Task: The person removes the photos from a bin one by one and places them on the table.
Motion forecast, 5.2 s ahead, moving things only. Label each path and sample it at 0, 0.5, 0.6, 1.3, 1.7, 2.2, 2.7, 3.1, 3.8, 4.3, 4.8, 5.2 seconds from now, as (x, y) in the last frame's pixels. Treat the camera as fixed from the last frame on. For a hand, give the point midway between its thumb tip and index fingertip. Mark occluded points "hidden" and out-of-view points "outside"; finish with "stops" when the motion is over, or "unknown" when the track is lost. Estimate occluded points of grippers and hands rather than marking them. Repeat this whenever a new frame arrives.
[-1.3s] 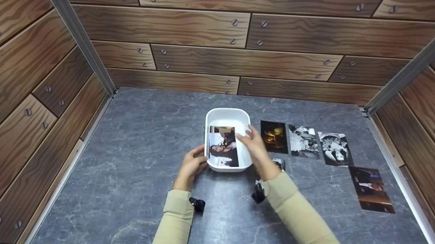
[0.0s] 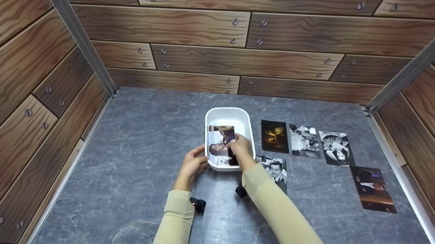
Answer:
color photo of a woman against a white background: hidden (223, 145) (222, 145) (241, 135) (284, 144) (311, 176) (310, 184) stops

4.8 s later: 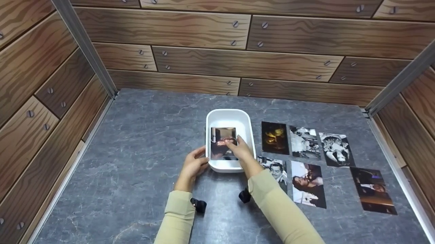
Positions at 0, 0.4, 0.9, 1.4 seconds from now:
dark color photo of a long-haired woman: (224, 144) (222, 145) (222, 141) (249, 128)
right hand: (238, 140) (238, 142) (239, 140) (264, 131)

